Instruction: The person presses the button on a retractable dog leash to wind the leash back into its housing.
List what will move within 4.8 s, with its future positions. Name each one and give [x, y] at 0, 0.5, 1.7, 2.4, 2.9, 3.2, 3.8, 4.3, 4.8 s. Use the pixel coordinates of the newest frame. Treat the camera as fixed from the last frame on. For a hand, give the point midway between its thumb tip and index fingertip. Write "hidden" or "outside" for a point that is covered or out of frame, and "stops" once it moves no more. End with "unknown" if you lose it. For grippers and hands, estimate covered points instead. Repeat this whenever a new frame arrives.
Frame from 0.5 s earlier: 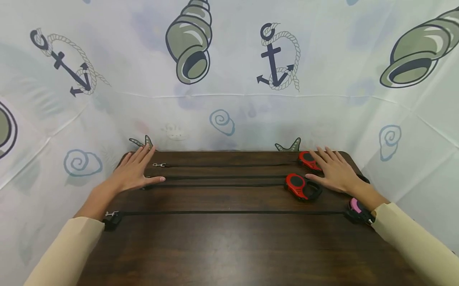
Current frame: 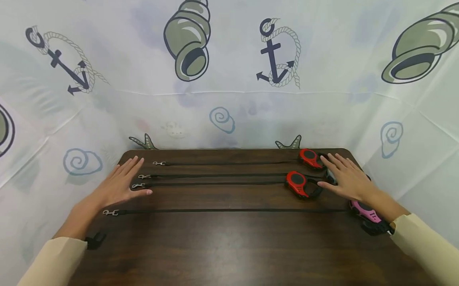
pink retractable dog leash: [366, 212] [366, 212] [366, 212] [366, 212] [365, 208] [365, 209] [365, 208] [366, 206] [368, 202]
left hand: [142, 175] [128, 187] [116, 212] [116, 212] [114, 213] [114, 212] [113, 213] [110, 212] [110, 210]
right hand: [313, 171] [329, 182] [356, 207] [358, 215] [360, 215] [361, 215] [362, 215] [363, 209] [366, 202]

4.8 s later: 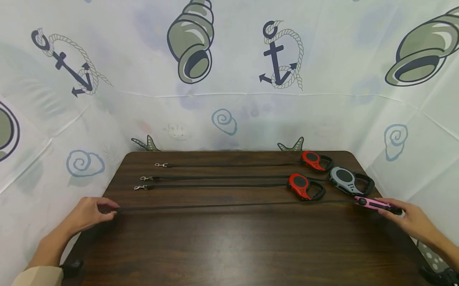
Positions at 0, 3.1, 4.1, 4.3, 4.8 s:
pink retractable dog leash: [374, 205] [370, 191] [357, 188] [356, 188] [351, 186]
left hand: [112, 211] [108, 190] [120, 186] [123, 186] [130, 185]

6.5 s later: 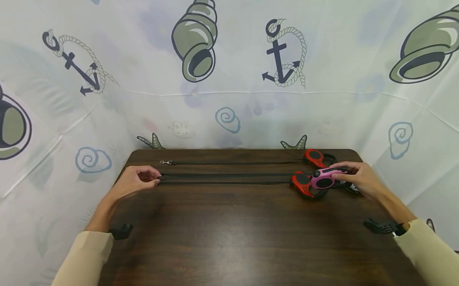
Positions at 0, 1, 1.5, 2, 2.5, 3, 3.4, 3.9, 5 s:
pink retractable dog leash: [328, 180] [316, 179] [308, 179] [302, 179] [293, 179] [285, 179] [281, 179] [276, 180] [264, 181]
left hand: [154, 180] [167, 177] [173, 176] [177, 176] [184, 177] [193, 176] [199, 176] [206, 176] [221, 178]
right hand: [324, 172] [312, 171] [304, 171] [298, 172] [291, 172] [282, 172] [277, 172] [272, 172] [260, 174]

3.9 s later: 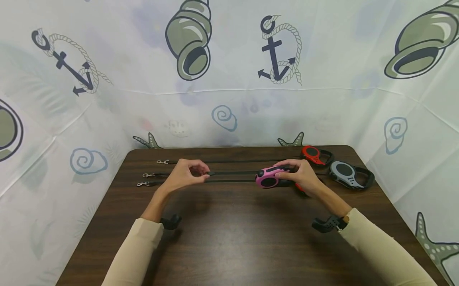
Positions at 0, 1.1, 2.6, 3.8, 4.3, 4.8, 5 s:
pink retractable dog leash: [273, 178] [261, 179] [255, 182] [253, 195] [255, 198] stops
left hand: [203, 176] [218, 177] [230, 179] [236, 189] stops
right hand: [269, 170] [257, 172] [251, 174] [251, 184] [253, 188] stops

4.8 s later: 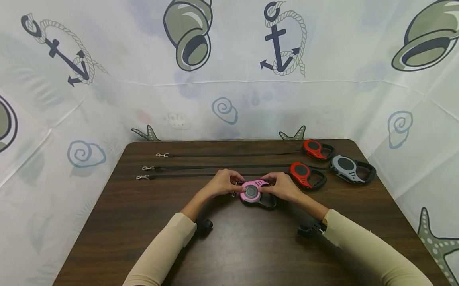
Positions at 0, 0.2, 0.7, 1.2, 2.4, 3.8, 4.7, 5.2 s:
left hand: [239, 186] [239, 186] [239, 185] [230, 182] [185, 174] [148, 177] stops
right hand: [253, 184] [254, 185] [255, 184] [262, 182] [298, 182] stops

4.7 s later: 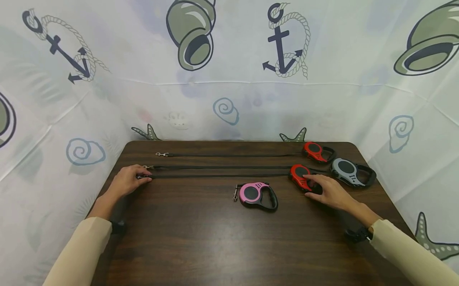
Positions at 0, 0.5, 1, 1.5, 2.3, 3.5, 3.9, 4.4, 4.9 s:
red retractable dog leash: [304, 177] [304, 177] [305, 177] [306, 176] [311, 171] [319, 174] [322, 173] stops
right hand: [298, 185] [299, 185] [300, 185] [300, 182] [305, 172] [318, 163] [321, 162] stops

